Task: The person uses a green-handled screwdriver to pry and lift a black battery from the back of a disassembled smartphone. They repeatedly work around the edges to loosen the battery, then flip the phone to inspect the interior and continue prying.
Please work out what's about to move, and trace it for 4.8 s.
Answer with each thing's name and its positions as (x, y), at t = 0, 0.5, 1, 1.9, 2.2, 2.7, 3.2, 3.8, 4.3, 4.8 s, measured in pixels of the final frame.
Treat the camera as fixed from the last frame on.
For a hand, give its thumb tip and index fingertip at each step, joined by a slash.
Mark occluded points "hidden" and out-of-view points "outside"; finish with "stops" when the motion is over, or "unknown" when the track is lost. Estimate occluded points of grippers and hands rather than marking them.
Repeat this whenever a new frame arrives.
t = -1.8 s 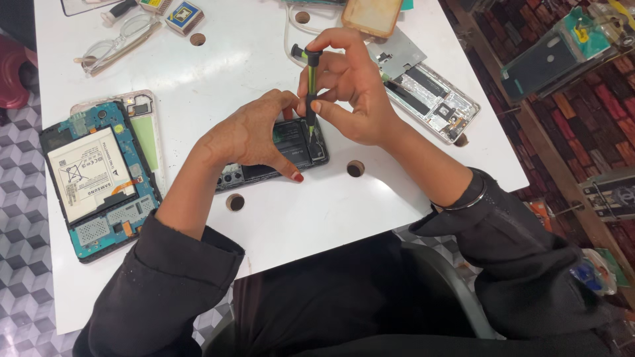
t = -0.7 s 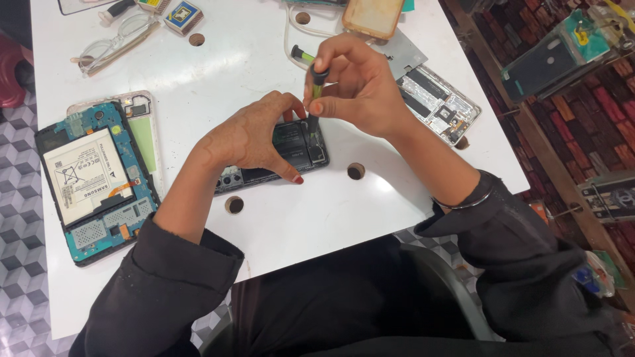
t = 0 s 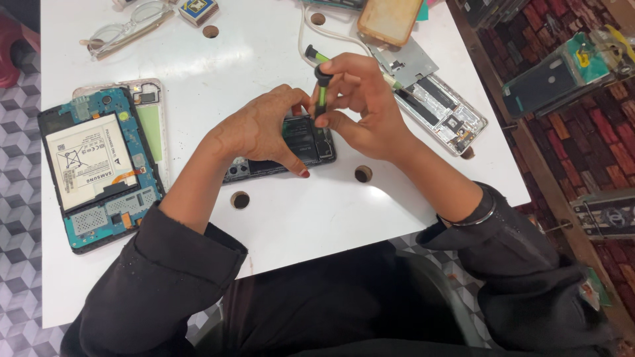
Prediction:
green and black precision screwdriver: (321, 99) (325, 97) (317, 97) (315, 97) (315, 95) (310, 111) (312, 110) (314, 101) stops
left hand: (304, 179)/(309, 115) (303, 180)/(308, 117) (306, 145)/(302, 118) (305, 145)/(301, 122) (302, 169)/(309, 135) (314, 180)/(312, 136) (316, 180)/(314, 130) (311, 181)/(306, 143) (313, 178)/(308, 138) (311, 179)/(306, 137)
right hand: (317, 120)/(329, 73) (322, 123)/(330, 68) (315, 124)/(317, 60) (315, 127)/(317, 65) (317, 120)/(322, 58) (308, 132)/(301, 83) (311, 129)/(304, 79) (314, 123)/(307, 66) (316, 121)/(315, 66) (317, 124)/(315, 67)

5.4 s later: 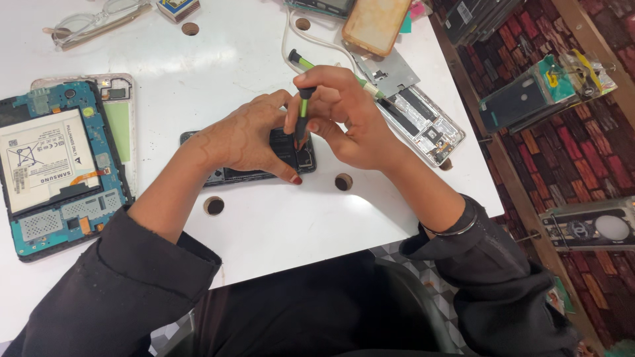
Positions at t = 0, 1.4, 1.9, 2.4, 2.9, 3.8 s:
green and black precision screwdriver: (303, 114) (308, 108) (333, 81) (336, 77) (340, 75) (314, 103)
left hand: (296, 189)/(294, 139) (302, 191)/(300, 153) (295, 150)/(300, 142) (292, 152)/(297, 149) (280, 149)/(292, 152) (296, 150)/(287, 142)
right hand: (309, 128)/(299, 82) (311, 125)/(319, 76) (327, 99)/(360, 45) (328, 95)/(365, 37) (331, 91)/(370, 34) (316, 120)/(328, 72)

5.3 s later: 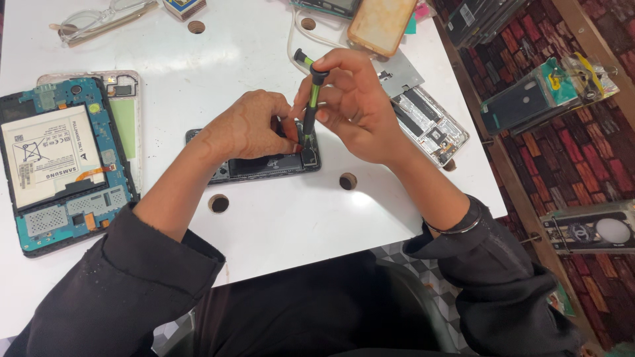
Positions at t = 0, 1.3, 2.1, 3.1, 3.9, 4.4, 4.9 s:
green and black precision screwdriver: (313, 102) (314, 108) (329, 96) (349, 77) (326, 97) (327, 94) (323, 101)
left hand: (294, 152)/(288, 142) (300, 149)/(299, 146) (303, 144)/(299, 144) (293, 128)/(295, 129) (297, 147)/(286, 139) (297, 148)/(289, 138) (297, 189)/(298, 144)
right hand: (316, 117)/(323, 76) (306, 128)/(323, 82) (324, 100)/(349, 65) (342, 75)/(376, 43) (322, 100)/(342, 65) (323, 98)/(345, 64) (318, 104)/(339, 70)

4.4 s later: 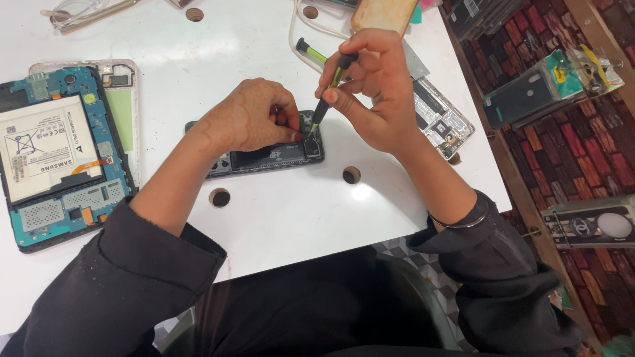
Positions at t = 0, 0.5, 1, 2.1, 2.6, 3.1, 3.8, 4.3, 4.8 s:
green and black precision screwdriver: (331, 87) (328, 95) (312, 108) (310, 114) (306, 114) (310, 111) (354, 89) (355, 86) (326, 99)
left hand: (299, 143)/(290, 132) (299, 185)/(299, 139) (300, 184)/(304, 139) (302, 182)/(304, 128) (303, 182)/(310, 131) (301, 181)/(304, 127) (304, 147)/(300, 141) (290, 143)/(300, 139) (232, 72)/(236, 66)
right hand: (327, 91)/(351, 56) (322, 98)/(345, 62) (309, 125)/(314, 82) (303, 133)/(311, 98) (297, 136)/(302, 96) (304, 131)/(316, 93) (348, 97)/(373, 78) (351, 94)/(376, 73) (326, 106)/(337, 72)

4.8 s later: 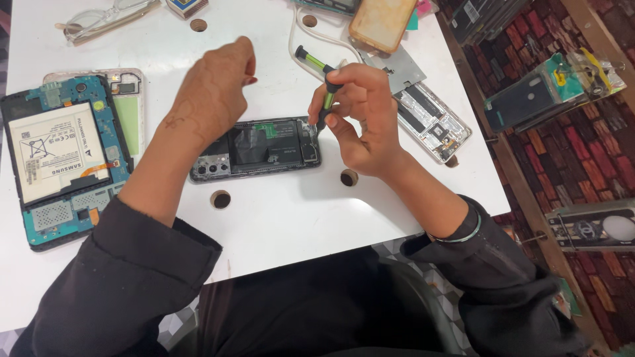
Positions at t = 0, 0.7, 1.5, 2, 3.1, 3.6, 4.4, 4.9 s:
green and black precision screwdriver: (326, 103) (328, 103) (345, 107) (338, 114) stops
left hand: (239, 79)/(243, 73) (203, 70)/(211, 66) (316, 184)/(305, 116) (325, 152)/(324, 125) (319, 149)/(330, 143) (320, 150)/(323, 142) (321, 148)/(329, 142) (311, 143)/(316, 142)
right hand: (327, 110)/(336, 77) (331, 115)/(339, 82) (344, 113)/(364, 87) (335, 123)/(355, 93) (335, 116)/(347, 90) (317, 131)/(338, 97) (325, 139)/(345, 99) (315, 148)/(346, 97)

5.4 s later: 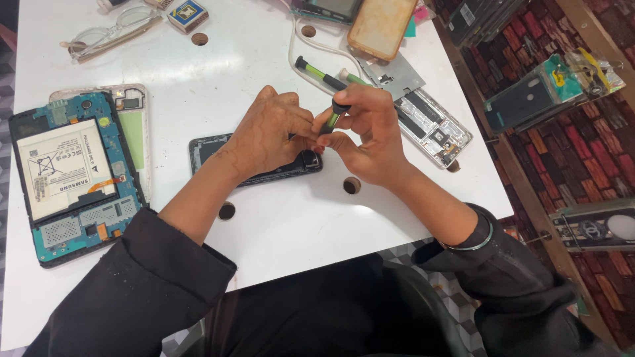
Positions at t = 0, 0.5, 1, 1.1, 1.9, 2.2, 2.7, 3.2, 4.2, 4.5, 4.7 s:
green and black precision screwdriver: (331, 122) (327, 117) (329, 108) (331, 102) (324, 126) (325, 134) (320, 154) (320, 147) (334, 141) (320, 151) (325, 141)
left hand: (314, 148)/(318, 149) (314, 149)/(315, 150) (303, 179)/(306, 115) (302, 190)/(303, 119) (303, 190)/(304, 123) (303, 190)/(304, 127) (303, 191)/(303, 127) (303, 191)/(303, 125) (306, 189)/(304, 127) (302, 190)/(306, 125) (303, 190)/(307, 123)
right hand: (320, 138)/(342, 99) (326, 127)/(335, 96) (316, 138)/(333, 77) (322, 132)/(342, 70) (320, 150)/(333, 93) (315, 159)/(332, 110) (314, 180)/(328, 149) (320, 161)/(326, 132) (331, 142)/(345, 115) (311, 171)/(327, 136) (314, 161)/(334, 121)

